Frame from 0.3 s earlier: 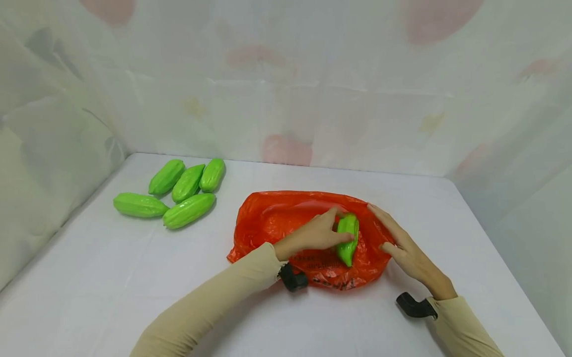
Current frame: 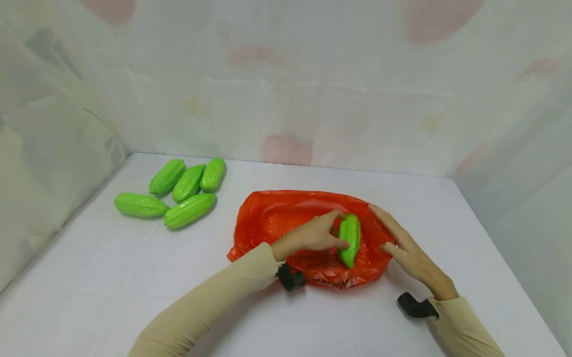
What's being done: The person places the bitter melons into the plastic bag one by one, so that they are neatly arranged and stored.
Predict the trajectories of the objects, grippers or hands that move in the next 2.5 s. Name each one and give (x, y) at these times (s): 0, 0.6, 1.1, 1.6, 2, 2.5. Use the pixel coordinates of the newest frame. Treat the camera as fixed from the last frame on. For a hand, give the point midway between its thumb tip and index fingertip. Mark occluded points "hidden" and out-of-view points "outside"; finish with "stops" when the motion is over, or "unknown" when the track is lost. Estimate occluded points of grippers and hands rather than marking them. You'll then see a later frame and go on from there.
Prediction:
left hand: (343, 231) (342, 235) (336, 232) (320, 226) (307, 223) (285, 208)

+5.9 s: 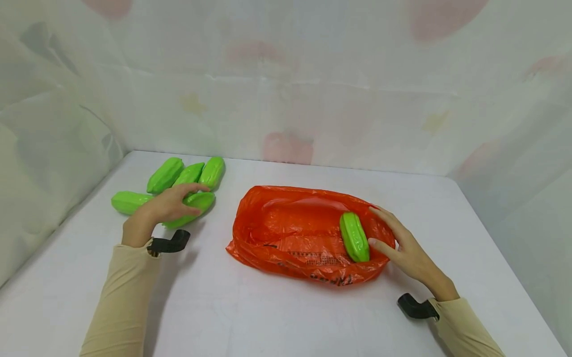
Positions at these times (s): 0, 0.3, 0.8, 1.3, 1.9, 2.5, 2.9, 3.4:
green bitter melon: (189, 210) (191, 211) (192, 214) (194, 215) (197, 209) (203, 200) (207, 196) (215, 192)
left hand: (198, 202) (195, 206) (197, 208) (199, 207) (203, 201) (206, 193) (208, 188) (218, 183)

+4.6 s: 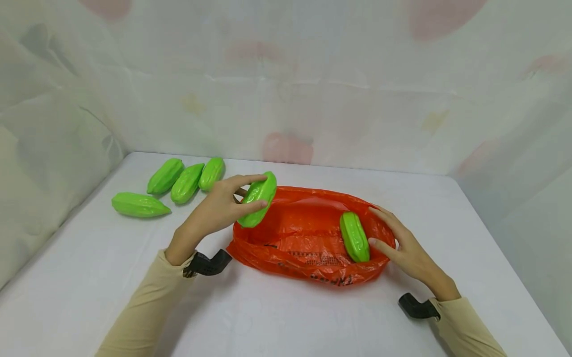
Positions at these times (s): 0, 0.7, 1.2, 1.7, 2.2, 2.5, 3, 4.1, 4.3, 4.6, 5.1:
green bitter melon: hidden (274, 208) (286, 217) (301, 225) (316, 229) (319, 232) (325, 233) (329, 237) stops

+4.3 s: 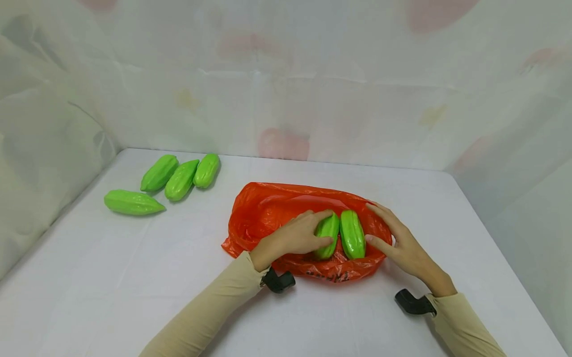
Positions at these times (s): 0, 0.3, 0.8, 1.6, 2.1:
left hand: (328, 227) (327, 224) (325, 223) (313, 205) (301, 190)

